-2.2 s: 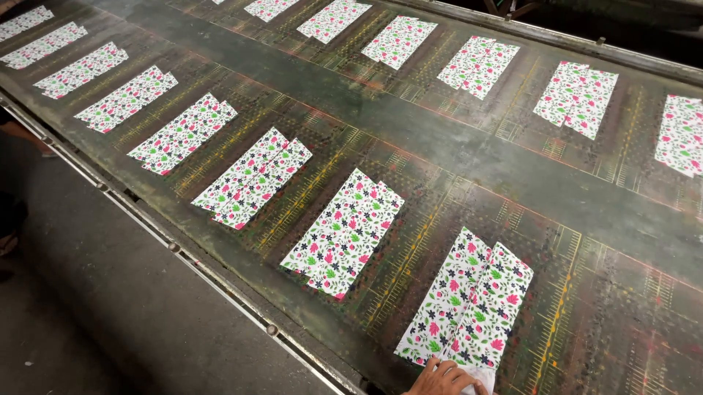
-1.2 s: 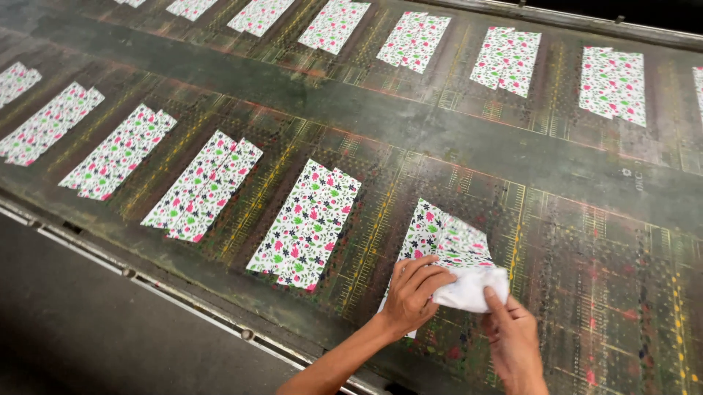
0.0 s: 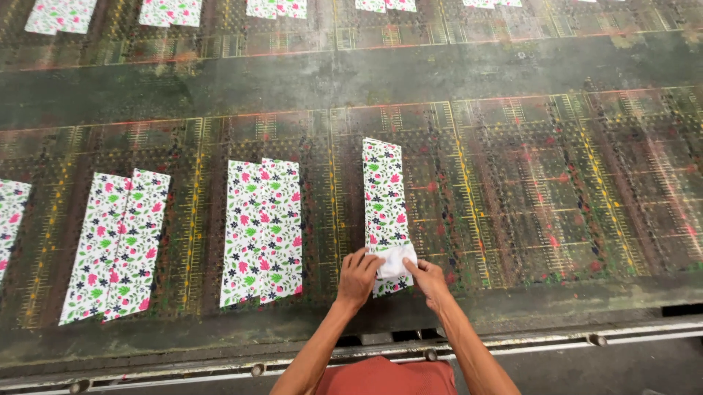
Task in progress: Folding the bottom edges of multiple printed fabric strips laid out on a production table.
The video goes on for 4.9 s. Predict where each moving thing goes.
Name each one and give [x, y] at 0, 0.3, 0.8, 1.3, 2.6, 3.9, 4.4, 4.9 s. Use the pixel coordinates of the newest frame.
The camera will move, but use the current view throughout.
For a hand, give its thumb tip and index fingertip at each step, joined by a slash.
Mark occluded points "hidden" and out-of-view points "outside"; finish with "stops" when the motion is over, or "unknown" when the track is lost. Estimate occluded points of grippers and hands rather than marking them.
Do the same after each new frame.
stack of floral fabric strips: [386, 208] [386, 223] [381, 225] [376, 217] [221, 205] [190, 183] [155, 197] [195, 237]
left hand: [377, 264]/[382, 261] [383, 286]/[386, 284] [373, 294]/[379, 285] [370, 283]/[369, 272] [214, 256]/[222, 252] [180, 197]/[177, 185] [154, 238]/[159, 232] [175, 302]/[179, 299]
right hand: [403, 259]/[405, 263] [404, 278]/[409, 279] [399, 281]/[407, 284] [389, 266]/[392, 271] [235, 257]/[243, 264] [186, 178]/[199, 190] [166, 236]/[176, 244] [211, 296]/[231, 291]

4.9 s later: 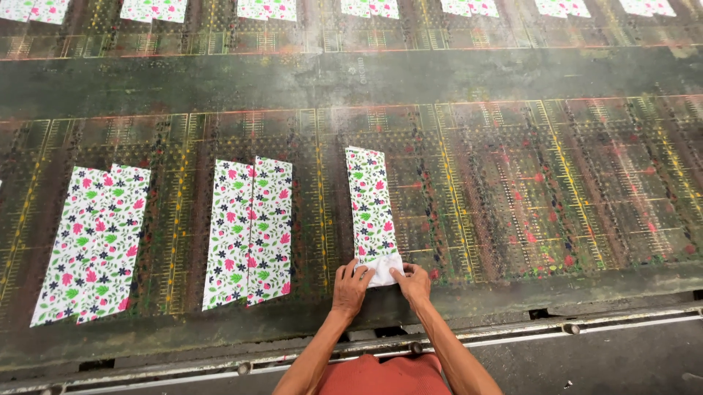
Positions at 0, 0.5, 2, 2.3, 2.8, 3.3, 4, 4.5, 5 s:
stack of floral fabric strips: [372, 215] [379, 215] [186, 180] [188, 144] [241, 218] [233, 224] [496, 202] outside outside
left hand: [366, 275]/[372, 272] [379, 298]/[380, 276] [155, 153]/[151, 134] [171, 184]/[175, 170] [226, 285]/[229, 283] [237, 302]/[244, 285] [465, 246]/[468, 228] outside outside
right hand: [391, 271]/[401, 268] [399, 271]/[404, 270] [205, 149]/[211, 160] [206, 176]/[213, 187] [252, 277]/[264, 277] [263, 272]/[278, 268] [500, 221]/[507, 232] outside outside

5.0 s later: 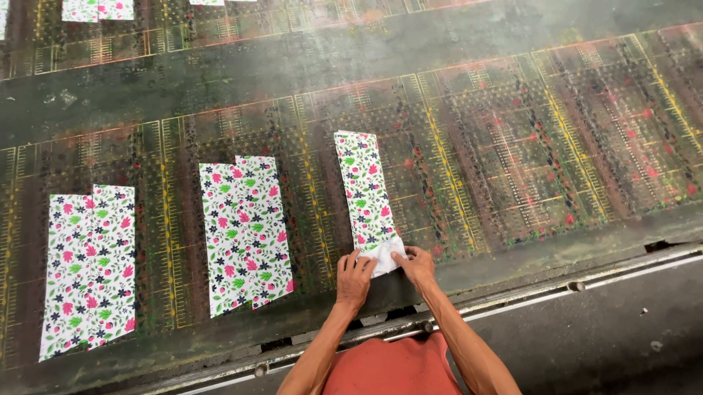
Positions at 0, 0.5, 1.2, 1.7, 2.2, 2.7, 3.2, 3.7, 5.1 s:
stack of floral fabric strips: [368, 201] [408, 158] [475, 98] [503, 86] [581, 39] [484, 37] [418, 135] [418, 140] [384, 126]
left hand: [368, 265]/[374, 261] [423, 216]/[426, 213] [499, 157]/[502, 149] [518, 139]/[518, 126] [572, 32]/[573, 12] [455, 58]/[469, 24] [436, 187]/[442, 180] [437, 194]/[438, 187] [390, 179]/[398, 166]
right hand: [391, 254]/[401, 250] [435, 203]/[439, 204] [508, 138]/[504, 139] [536, 114]/[535, 119] [582, 20]/[579, 29] [495, 32]/[492, 43] [449, 175]/[451, 178] [451, 178]/[457, 184] [415, 161]/[415, 165]

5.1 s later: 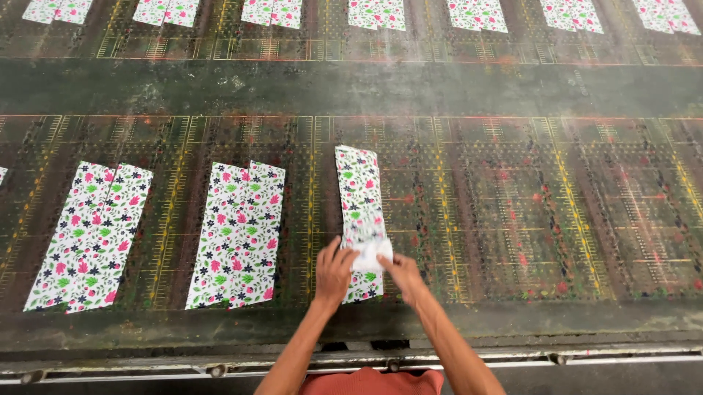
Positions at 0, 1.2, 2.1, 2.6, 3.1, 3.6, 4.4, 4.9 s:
stack of floral fabric strips: [362, 206] [359, 221] [207, 253] [214, 203] [244, 232] [240, 233] [234, 214] [133, 142]
left hand: [346, 261]/[357, 254] [360, 295]/[352, 280] [194, 209]/[189, 190] [204, 257]/[209, 247] [224, 298]/[230, 292] [223, 314]/[230, 295] [217, 264]/[212, 254] [123, 174]/[121, 161]
right hand: [376, 256]/[380, 258] [366, 276]/[376, 278] [237, 203]/[237, 210] [227, 252]/[232, 261] [248, 290]/[267, 290] [248, 298]/[256, 302] [232, 245]/[243, 259] [152, 163]/[161, 176]

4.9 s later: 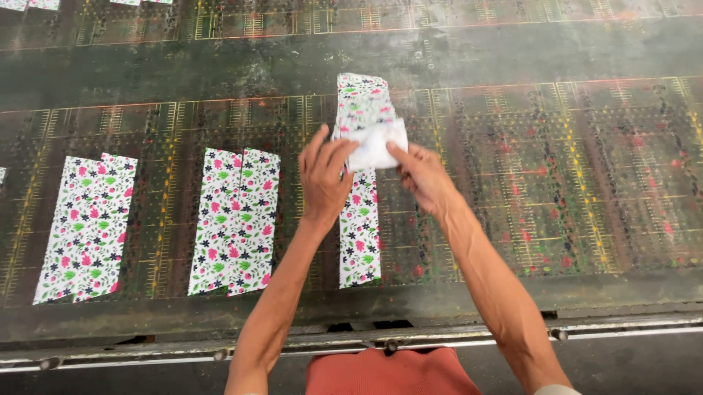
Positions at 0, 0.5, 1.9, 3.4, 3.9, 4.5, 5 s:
stack of floral fabric strips: [368, 124] [356, 212] [267, 216] [241, 225] [249, 223] [155, 150] [88, 239]
left hand: [350, 158]/[355, 144] [343, 282]/[351, 276] [226, 239]/[229, 213] [228, 292]/[232, 286] [244, 281]/[239, 281] [130, 168]/[127, 152] [66, 225]/[47, 206]
right hand: [390, 145]/[393, 158] [369, 271]/[377, 272] [292, 211]/[290, 211] [248, 282]/[262, 286] [254, 271]/[267, 279] [171, 147]/[188, 164] [118, 212]/[132, 220]

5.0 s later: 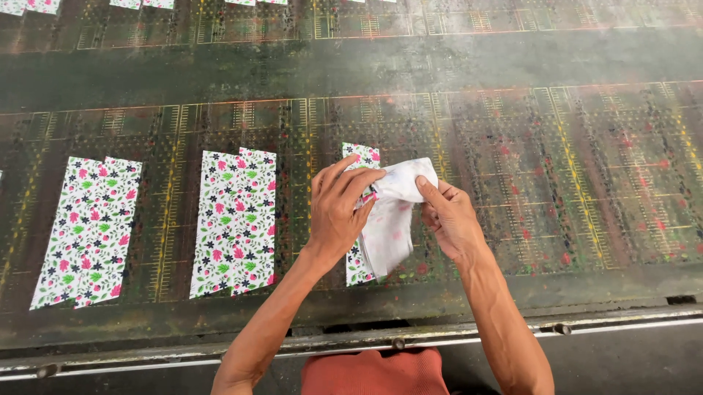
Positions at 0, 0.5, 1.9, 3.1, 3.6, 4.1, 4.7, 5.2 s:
stack of floral fabric strips: [392, 208] [375, 170] [357, 209] [179, 174] [235, 217] [239, 218] [227, 215] [133, 219]
left hand: [378, 194]/[383, 173] [351, 172]/[358, 154] [372, 290]/[354, 266] [158, 180]/[149, 161] [223, 283]/[231, 274] [224, 291]/[232, 278] [228, 285]/[219, 269] [90, 239]/[80, 216]
right hand: [418, 182]/[413, 192] [391, 168]/[387, 178] [367, 261]/[376, 264] [184, 169]/[191, 180] [251, 271]/[260, 285] [247, 276]/[256, 281] [228, 265]/[238, 270] [160, 211]/[168, 215]

